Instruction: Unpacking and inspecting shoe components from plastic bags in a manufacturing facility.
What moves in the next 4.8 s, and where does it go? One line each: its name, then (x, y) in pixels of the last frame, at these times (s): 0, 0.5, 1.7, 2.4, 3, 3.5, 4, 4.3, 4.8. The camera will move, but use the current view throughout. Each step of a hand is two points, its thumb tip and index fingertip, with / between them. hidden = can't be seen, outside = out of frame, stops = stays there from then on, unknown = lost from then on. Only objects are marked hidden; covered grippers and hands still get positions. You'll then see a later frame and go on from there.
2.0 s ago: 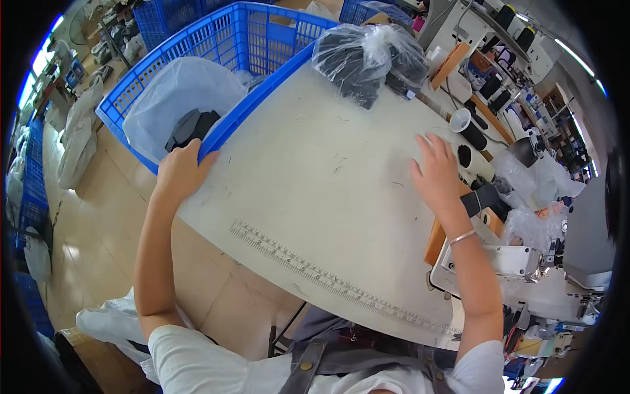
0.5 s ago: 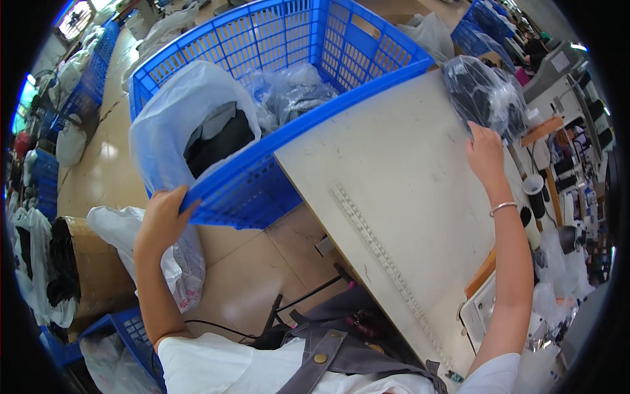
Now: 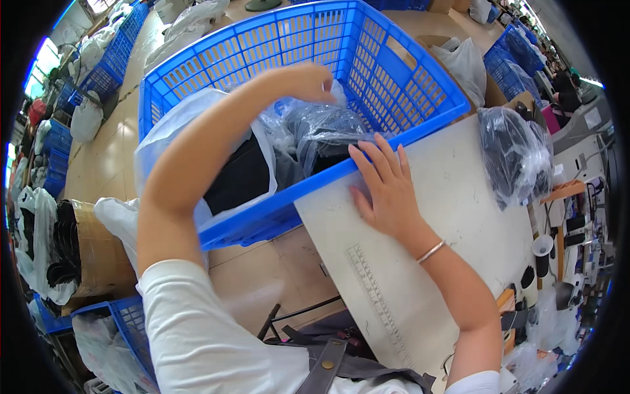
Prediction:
clear bag of white and black pieces: (330, 94) (330, 94) (324, 101) (354, 55) (311, 48) (324, 55) stops
clear bag with a thick stack of black panels: (327, 136) (330, 139) (341, 112) stops
left hand: (334, 106)/(328, 91) (323, 164)/(326, 122) (312, 113)/(302, 104) (325, 17)/(330, 23) (350, 33)/(358, 33) (348, 37)/(358, 37) (338, 40)/(350, 39) (344, 43)/(356, 42) (344, 47)/(356, 45)
right hand: (356, 190)/(354, 150) (369, 194)/(358, 161) (362, 203)/(350, 176) (358, 203)/(350, 176) (358, 200)/(350, 175) (363, 207)/(351, 176) (362, 209)/(352, 178) unknown

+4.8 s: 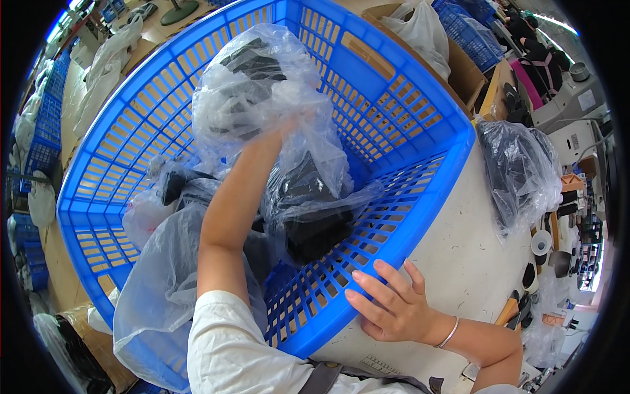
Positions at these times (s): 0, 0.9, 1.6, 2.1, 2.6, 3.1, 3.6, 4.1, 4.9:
clear bag of white and black pieces: (254, 87) (270, 98) (215, 137) stops
clear bag with a thick stack of black panels: (307, 205) (307, 205) (305, 190) (308, 197) (264, 111) (278, 108) stops
small knotted whitish bag of dark parts: (347, 175) (347, 175) (347, 175) (347, 175) (347, 175) (340, 183) (361, 134) (506, 235) (512, 238)
left hand: (283, 67)/(298, 55) (257, 82)/(248, 76) (305, 246)/(286, 233) (285, 179)/(289, 172) (224, 57)/(227, 52) (332, 185)/(349, 174) (346, 142)/(352, 136) (413, 175)/(417, 160) (243, 202)/(232, 183)
right hand: (365, 310)/(348, 295) (364, 309)/(346, 297) (357, 312)/(346, 296) (357, 311)/(347, 298) (355, 310)/(348, 297) (356, 309)/(349, 297) (358, 311)/(346, 297) (362, 309)/(348, 294) (351, 311)/(347, 299)

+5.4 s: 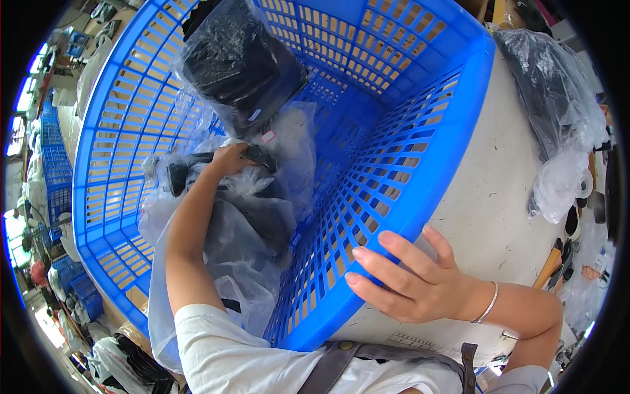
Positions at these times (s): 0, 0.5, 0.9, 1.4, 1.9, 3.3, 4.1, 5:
clear bag with a small black bundle: (258, 156) (261, 152) (252, 152) (342, 92) (322, 88) (511, 274) (514, 321) (505, 334)
clear bag of gray pieces with red and blue labels: (287, 143) (287, 143) (290, 140) (302, 163) (327, 151) hidden outside outside
left hand: (248, 162)/(245, 152) (272, 169)/(250, 138) (298, 185)/(309, 160) (335, 104)/(311, 88) (338, 97)/(337, 98) (466, 320)/(500, 310) (493, 349)/(500, 341) (494, 351)/(501, 354)
right hand: (372, 290)/(355, 278) (367, 287)/(355, 280) (371, 294)/(353, 277) (373, 291)/(354, 275) (366, 284)/(348, 270) (475, 344)/(496, 341) (512, 363)/(523, 362) (492, 362)/(506, 354)

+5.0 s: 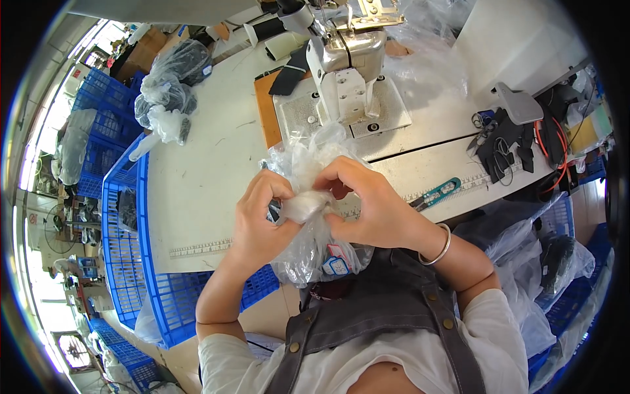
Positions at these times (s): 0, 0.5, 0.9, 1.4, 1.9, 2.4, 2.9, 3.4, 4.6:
clear bag with a small black bundle: (276, 182) (271, 170) (269, 174) (269, 177) (269, 181) (270, 181) (266, 187) (252, 197) (246, 199)
clear bag of gray pieces with red and blue labels: (327, 244) (327, 243) (328, 245) (331, 250) (343, 240) (335, 237) (333, 242) (322, 227) (325, 238)
left hand: (303, 207)/(286, 200) (297, 215)/(298, 196) (303, 202)/(289, 213) (306, 206)/(299, 210) (306, 232)/(300, 210) (294, 212)/(280, 202) (304, 207)/(289, 190) (298, 204)/(281, 191) (290, 218)/(282, 200)
right hand: (332, 219)/(321, 188) (330, 213)/(325, 186) (327, 206)/(323, 187) (330, 212)/(318, 195) (331, 190)/(322, 176) (332, 188)/(317, 174) (314, 179)/(312, 172) (328, 156)/(328, 159) (370, 118)/(354, 114)

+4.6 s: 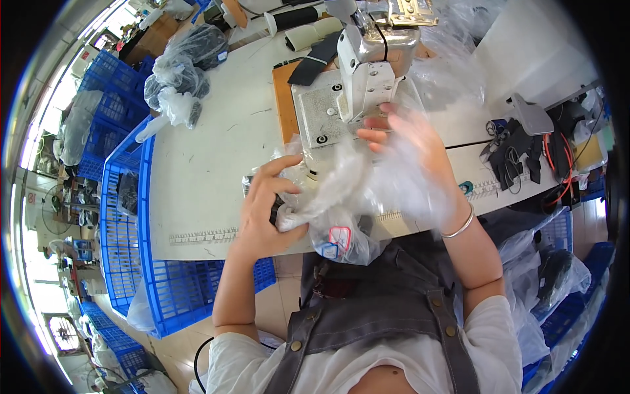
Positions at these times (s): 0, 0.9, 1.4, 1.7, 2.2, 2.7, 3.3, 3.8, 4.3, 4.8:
clear bag with a small black bundle: (258, 187) (263, 189) (257, 216) (171, 207) (175, 179) stops
clear bag of gray pieces with red and blue labels: (343, 231) (344, 232) (332, 209) (393, 139) (307, 194) (284, 181) stops
teal thread snips: (466, 187) (466, 187) (466, 187) (466, 187) (466, 187) (445, 203) (448, 197) stops
crumpled empty clear plastic bag: (448, 83) (448, 83) (448, 83) (448, 83) (448, 83) (448, 83) (438, 42) (489, 86) (489, 161) (542, 211)
thin black strip: hidden hidden hidden hidden hidden hidden hidden (456, 80) (424, 159) (507, 217)
left hand: (302, 210)/(298, 190) (288, 221)/(302, 180) (271, 236)/(247, 216) (149, 188)/(149, 187) (237, 222)/(236, 210) (470, 317)/(488, 345) (351, 238)/(348, 233) (355, 217)/(356, 191) (420, 174)/(414, 131) (498, 225)/(507, 206)
right hand: (393, 115)/(376, 110) (384, 230)/(377, 197) (359, 188)/(341, 169) (420, 120)/(418, 118) (329, 207)/(318, 181) (443, 217)/(440, 197) (440, 51)/(443, 28) (529, 86)/(512, 70) (540, 181)/(519, 155) (523, 248)/(548, 244)

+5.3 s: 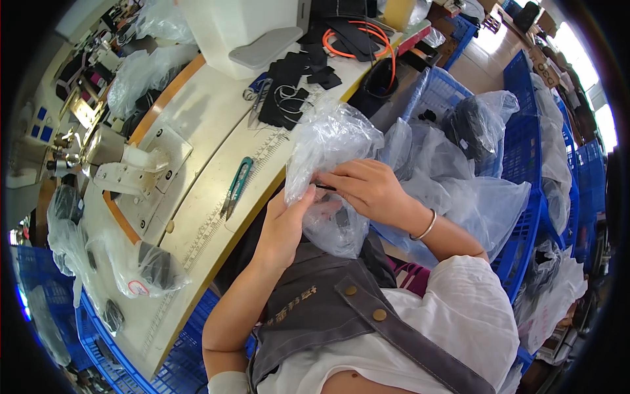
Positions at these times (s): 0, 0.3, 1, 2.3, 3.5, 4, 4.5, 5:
crumpled empty clear plastic bag: (333, 172) (331, 203) (322, 208) (318, 209) (331, 213) (318, 207) (320, 199) (478, 88)
thin black strip: (325, 186) (322, 205) (318, 203) hidden hidden hidden hidden hidden
empty translucent white plastic bag: (433, 163) (433, 163) (433, 163) (433, 163) (432, 170) (399, 178) (328, 189) (470, 101)
left hand: (311, 188)/(318, 175) (312, 206)/(318, 199) (309, 215)/(309, 209) (300, 220)/(304, 219) (309, 217)/(308, 217) (297, 195)/(304, 200) (328, 244)/(331, 209) (363, 243)/(373, 215)
right hand: (337, 193)/(327, 180) (333, 210)/(327, 203) (325, 210)/(321, 206) (365, 119)/(363, 114) (421, 199)/(419, 188) (444, 150)/(433, 144) (311, 184)/(303, 178) (486, 74)/(488, 61)

